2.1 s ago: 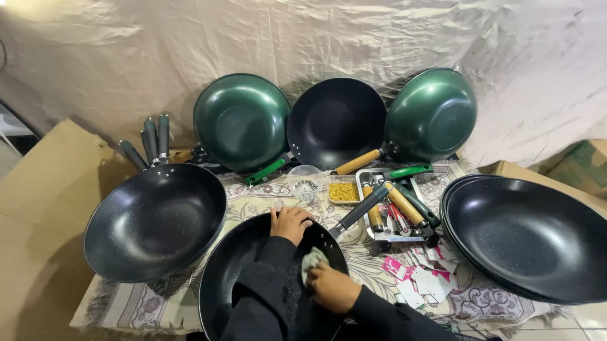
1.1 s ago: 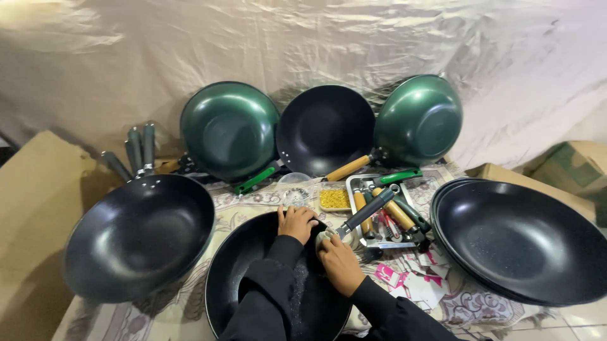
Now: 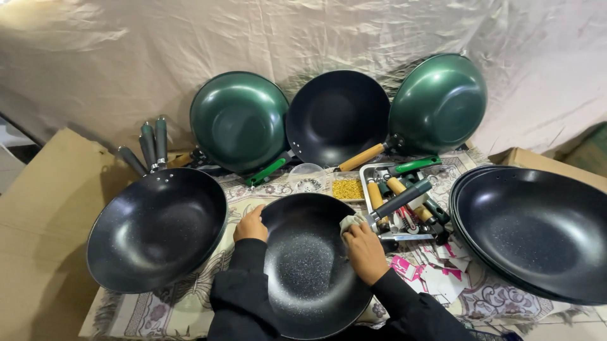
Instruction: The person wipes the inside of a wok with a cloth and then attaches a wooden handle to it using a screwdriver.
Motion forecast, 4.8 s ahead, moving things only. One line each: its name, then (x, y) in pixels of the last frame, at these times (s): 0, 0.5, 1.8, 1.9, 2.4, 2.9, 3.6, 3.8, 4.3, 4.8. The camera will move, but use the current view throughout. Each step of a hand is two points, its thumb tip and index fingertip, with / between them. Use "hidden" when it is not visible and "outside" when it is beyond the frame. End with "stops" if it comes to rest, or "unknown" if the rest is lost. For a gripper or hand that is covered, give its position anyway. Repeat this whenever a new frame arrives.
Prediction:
pale wiping cloth: (352, 226) (316, 214) (305, 249) (292, 248) (289, 277) (281, 266) (293, 213) (314, 212) (323, 258) (315, 225)
left hand: (255, 222)/(263, 206) (263, 209)/(265, 207) stops
right hand: (347, 240)/(346, 237) (323, 226)/(313, 206) (305, 233)/(304, 221) (296, 237)/(293, 226) (283, 275)/(279, 259) (272, 257)/(272, 250) (299, 224)/(288, 208) (312, 223)/(315, 212) (308, 247)/(313, 250) (316, 222)/(322, 214)

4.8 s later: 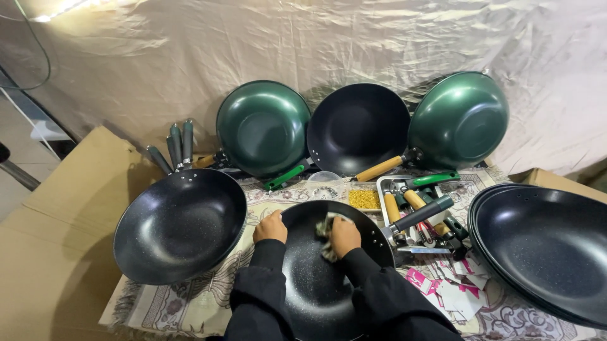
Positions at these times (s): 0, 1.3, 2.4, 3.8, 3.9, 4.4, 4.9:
pale wiping cloth: (331, 236) (316, 314) (320, 249) (356, 238) (349, 223) (298, 218) (294, 263)
left hand: (278, 218)/(281, 214) (271, 230)/(284, 211) stops
right hand: (331, 232)/(339, 226) (307, 315)/(316, 310) (323, 246)/(316, 238) (355, 237)/(355, 229) (348, 221)/(348, 216) (302, 226)/(301, 210) (285, 279)/(278, 257)

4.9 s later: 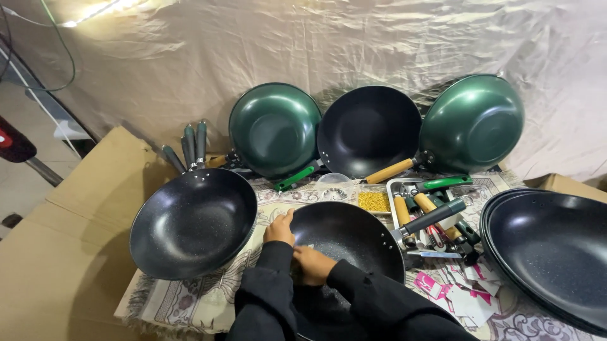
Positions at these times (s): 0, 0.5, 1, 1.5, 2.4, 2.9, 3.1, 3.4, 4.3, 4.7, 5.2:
pale wiping cloth: (301, 263) (326, 312) (304, 285) (334, 219) (333, 316) (356, 253) (333, 243) (305, 258) (373, 242) (377, 231) (395, 226)
right hand: (292, 279)/(285, 257) (334, 313)/(326, 314) (297, 288)/(290, 280) (326, 224)/(334, 217) (337, 315)/(334, 316) (360, 247)/(359, 242) (333, 239)/(331, 233) (309, 255)/(306, 253) (382, 247)/(381, 242) (384, 236)/(376, 221) (397, 231)/(393, 221)

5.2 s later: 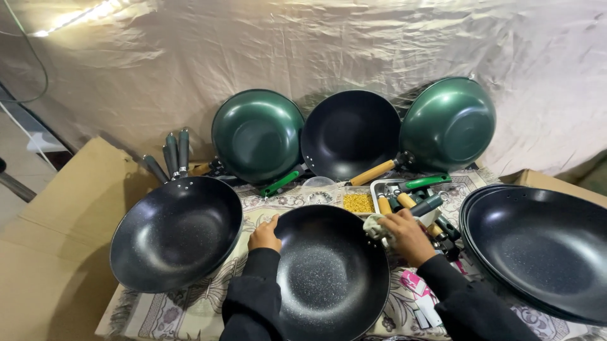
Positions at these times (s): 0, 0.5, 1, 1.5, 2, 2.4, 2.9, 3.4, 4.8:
pale wiping cloth: (379, 227) (404, 212) (378, 228) (362, 237) (301, 306) (290, 223) (328, 320) (358, 299) (399, 212)
left hand: (269, 235)/(277, 216) (269, 235)/(276, 217) (271, 235)/(278, 216) (268, 235)/(275, 216) (264, 236)/(267, 226) (265, 236)/(269, 229) (265, 250)/(266, 226) (310, 268)/(300, 231) (364, 339)/(374, 312)
right hand: (382, 233)/(378, 223) (411, 215)/(401, 208) (377, 234)/(377, 227) (362, 253)/(347, 238) (300, 304)/(298, 299) (281, 236)/(284, 213) (324, 325)/(308, 312) (362, 310)/(363, 293) (412, 198)/(411, 203)

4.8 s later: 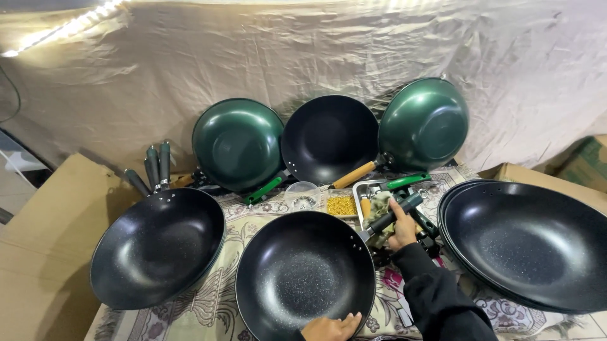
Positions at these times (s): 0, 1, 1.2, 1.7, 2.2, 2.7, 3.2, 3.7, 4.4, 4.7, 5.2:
green wok with black interior and dark handle: (305, 279) (330, 251) (320, 253) (314, 254) (304, 248) (305, 249) (310, 241) (307, 246) (299, 244) stops
pale wiping cloth: (380, 213) (343, 136) (313, 143) (360, 167) (332, 183) (335, 181) (301, 221) (343, 184) (340, 190) (334, 190) (302, 197)
left hand: outside/(359, 314) (297, 254)/(294, 268) (296, 232)/(291, 242) (289, 237)/(282, 255) (275, 224)/(271, 240) (285, 225)/(281, 240) (292, 226)/(291, 220) (288, 227)/(279, 249) (272, 229)/(266, 250) (279, 226)/(275, 244) (278, 223)/(276, 238)
right hand: (392, 199)/(391, 203) (350, 115)/(364, 115) (322, 129)/(329, 123) (366, 160)/(375, 151) (331, 183)/(328, 177) (331, 181)/(330, 175) (294, 235)/(293, 223) (345, 189)/(341, 171) (346, 183)/(335, 178) (350, 187)/(331, 172) (313, 207)/(301, 186)

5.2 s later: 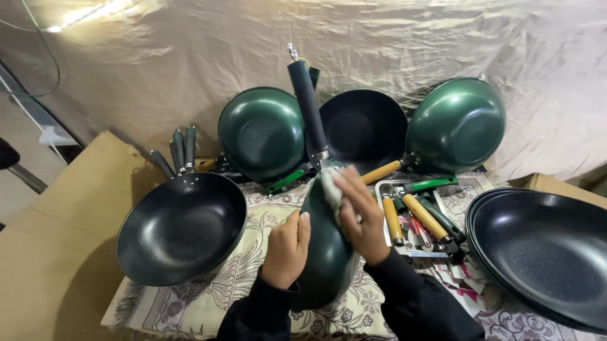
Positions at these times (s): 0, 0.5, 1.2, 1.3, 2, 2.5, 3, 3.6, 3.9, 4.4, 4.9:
green wok with black interior and dark handle: (324, 239) (324, 241) (320, 242) (322, 241) (313, 236) (316, 235) (313, 233) (327, 240) (330, 245) (326, 240) (322, 241)
pale wiping cloth: (334, 192) (322, 200) (364, 192) (359, 185) (357, 207) (330, 219) (328, 205) (349, 168) (352, 175) (358, 190) (312, 208)
left hand: (306, 217)/(302, 232) (304, 223)/(302, 230) (294, 229)/(288, 247) (294, 231)/(289, 247) (277, 221)/(277, 241) (284, 211)/(286, 228) (281, 216)/(278, 235) (299, 241)/(291, 263) (302, 244)/(294, 265) (301, 234)/(299, 254) (293, 230)/(299, 238)
right hand: (344, 203)/(334, 181) (326, 218)/(318, 194) (367, 192)/(359, 180) (362, 184)/(354, 171) (359, 201)/(348, 199) (336, 236)/(332, 211) (336, 214)/(330, 195) (353, 166)/(343, 164) (363, 204)/(360, 211) (363, 196)/(358, 178) (317, 223)/(307, 203)

